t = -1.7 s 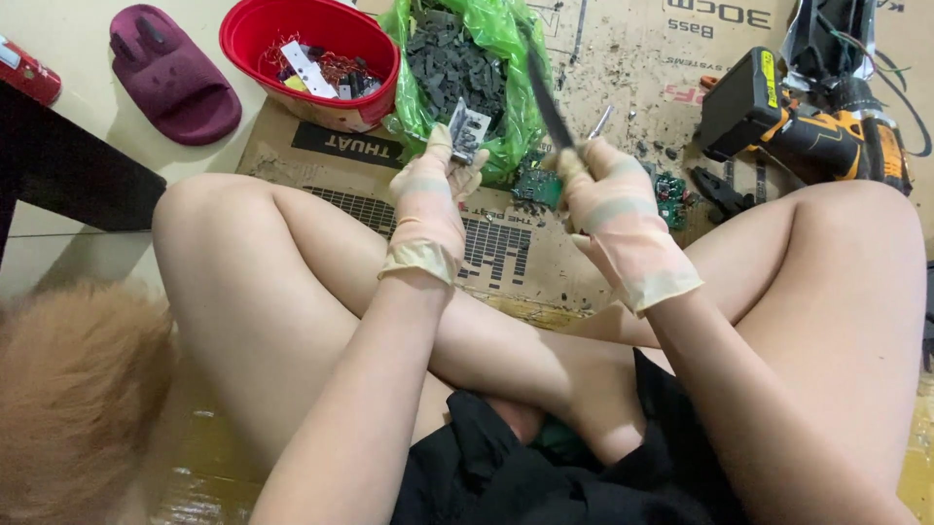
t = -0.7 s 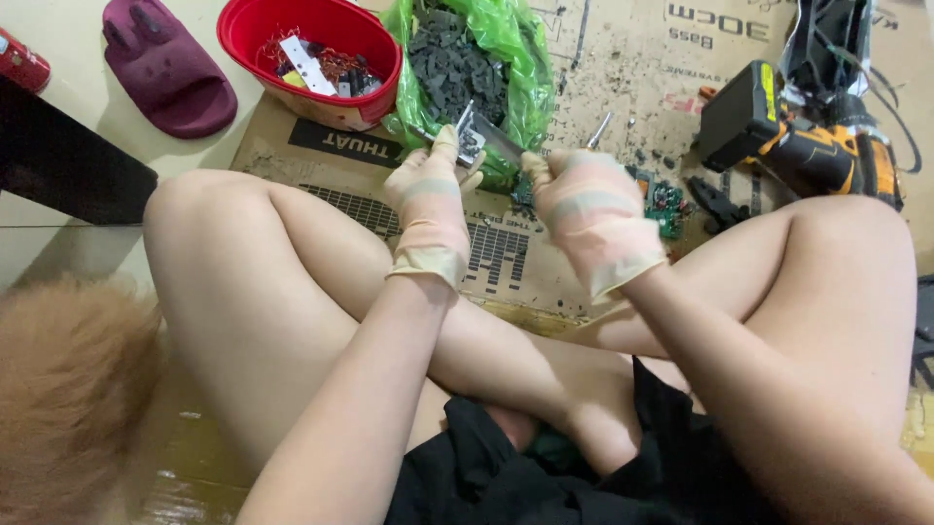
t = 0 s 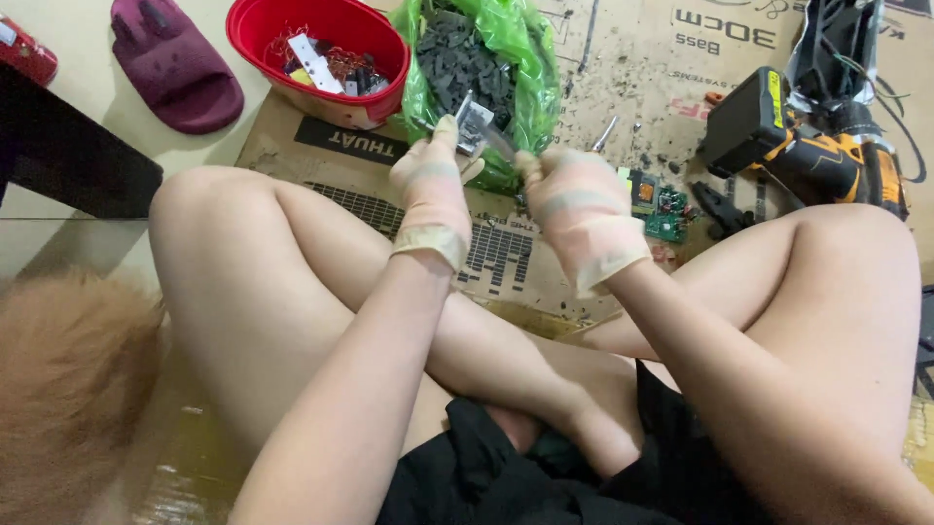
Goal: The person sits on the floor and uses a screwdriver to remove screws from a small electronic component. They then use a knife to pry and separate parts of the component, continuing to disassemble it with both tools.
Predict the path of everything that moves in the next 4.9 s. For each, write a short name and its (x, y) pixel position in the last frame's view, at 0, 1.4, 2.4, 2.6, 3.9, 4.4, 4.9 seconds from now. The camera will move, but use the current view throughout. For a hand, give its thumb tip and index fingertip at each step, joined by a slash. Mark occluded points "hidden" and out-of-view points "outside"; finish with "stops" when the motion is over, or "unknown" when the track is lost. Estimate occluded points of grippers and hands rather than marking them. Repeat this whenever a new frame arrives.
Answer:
small silver metal electronic component: (471, 125) (457, 139) (444, 140) (453, 137) (461, 141) stops
knife with yellow handle: (521, 160) (513, 158) (496, 159) (493, 173) (510, 174) (512, 166) (515, 161)
left hand: (444, 113)/(425, 136) (432, 128)/(414, 153) (420, 129)/(408, 153) (427, 126)/(412, 151) (438, 126)/(421, 144) stops
right hand: (523, 157)/(534, 185) (515, 175)/(521, 187) (499, 171)/(504, 185) (498, 170)/(508, 186) (517, 171)/(524, 183) (511, 163)/(521, 185) (521, 159)/(520, 176)

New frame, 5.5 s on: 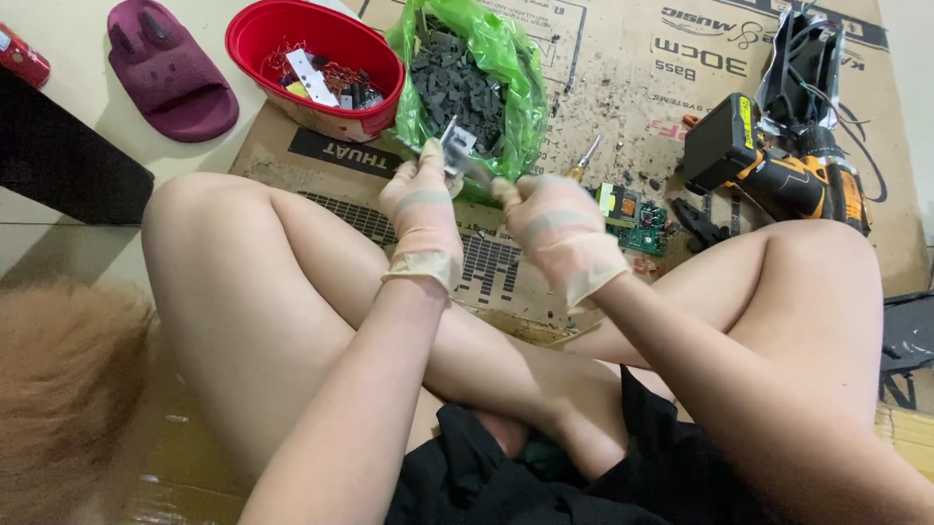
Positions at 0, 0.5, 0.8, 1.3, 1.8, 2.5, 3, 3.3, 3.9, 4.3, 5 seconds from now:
knife with yellow handle: (499, 185) (485, 198) (498, 191) (509, 179) (508, 182) (525, 173) (522, 173) (520, 174) (522, 163) (505, 182) (519, 181)
right hand: (502, 190)/(511, 196) (488, 203)/(491, 215) (504, 183)/(508, 208) (510, 182)/(512, 196) (512, 187)/(519, 200) (526, 179)/(531, 191) (529, 175)/(526, 200) (523, 175)/(525, 197) (522, 176)/(522, 190) (516, 190)/(514, 202) (524, 181)/(531, 210)

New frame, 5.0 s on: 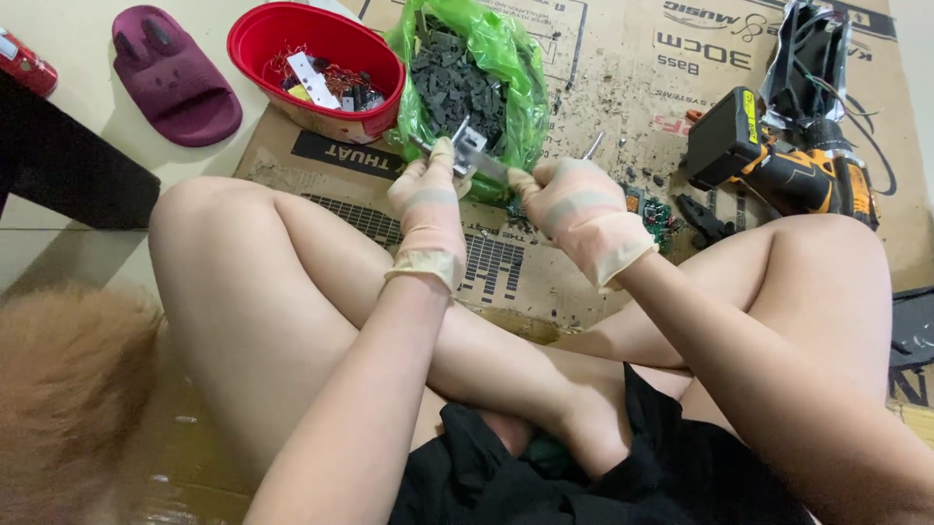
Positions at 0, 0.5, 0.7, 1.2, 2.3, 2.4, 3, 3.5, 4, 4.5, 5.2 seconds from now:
small silver metal electronic component: (467, 149) (465, 151) (476, 152) (470, 149) (491, 177) (493, 183) (498, 199) (527, 124) (489, 123) (480, 136) (484, 130)
knife with yellow handle: (515, 178) (503, 198) (510, 201) (518, 186) (555, 160) (546, 163) (533, 179) (563, 149) (508, 170) (552, 158) (550, 161)
left hand: (442, 133)/(430, 151) (442, 133)/(424, 156) (449, 130)/(429, 149) (444, 133)/(423, 157) (474, 154)/(475, 168) (482, 157)/(479, 172) (492, 176)/(486, 188) (477, 118)/(487, 149) (490, 117)/(485, 125) (459, 112)/(463, 112) (473, 129)/(469, 107)
right hand: (520, 177)/(528, 207) (497, 199)/(514, 211) (511, 204)/(530, 242) (522, 183)/(536, 190) (508, 165)/(529, 166) (504, 171)/(523, 172) (505, 192)/(520, 199) (534, 122)/(540, 136) (484, 143)/(491, 161) (548, 122)/(529, 158) (544, 166)/(544, 189)

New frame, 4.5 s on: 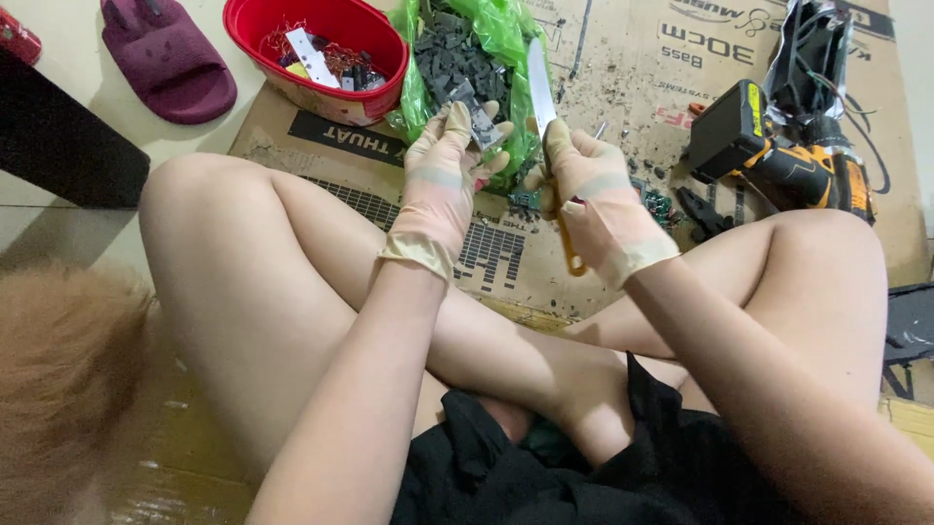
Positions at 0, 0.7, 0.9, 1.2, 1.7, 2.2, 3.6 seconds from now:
small silver metal electronic component: (480, 127) (484, 122) (480, 123) (475, 130) (470, 137) (467, 144) (419, 57)
knife with yellow handle: (555, 152) (551, 155) (543, 163) (533, 168) (523, 178) (504, 178) (462, 103)
left hand: (459, 102)/(463, 102) (473, 120)/(469, 97) (473, 115)/(465, 105) (465, 119)/(455, 111) (463, 127)/(454, 121) (455, 127)/(454, 122) (404, 50)/(412, 43)
right hand: (551, 114)/(531, 151) (546, 160)/(545, 183) (533, 166)/(547, 182) (525, 173)/(537, 185) (515, 184)/(524, 191) (497, 179)/(504, 194) (457, 110)/(453, 127)

